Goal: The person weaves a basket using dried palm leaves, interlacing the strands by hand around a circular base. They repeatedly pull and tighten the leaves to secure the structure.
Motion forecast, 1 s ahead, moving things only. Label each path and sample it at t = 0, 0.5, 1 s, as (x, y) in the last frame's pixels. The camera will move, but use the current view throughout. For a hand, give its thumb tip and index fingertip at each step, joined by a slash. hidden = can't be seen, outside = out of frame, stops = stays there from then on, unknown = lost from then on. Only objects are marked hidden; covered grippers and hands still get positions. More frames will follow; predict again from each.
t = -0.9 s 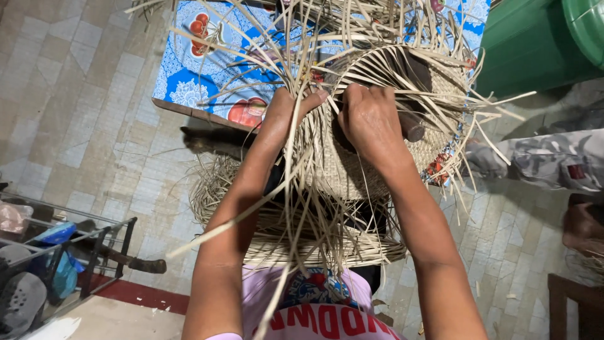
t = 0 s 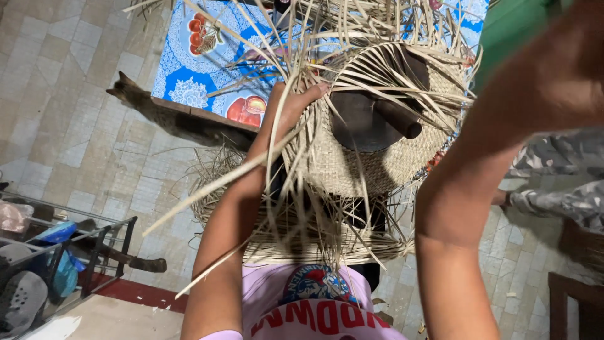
left hand: (328, 89)/(309, 93) (322, 89)/(296, 108) (302, 129)/(293, 125)
right hand: (370, 25)/(357, 42) (316, 180)/(322, 185) (291, 190)/(308, 125)

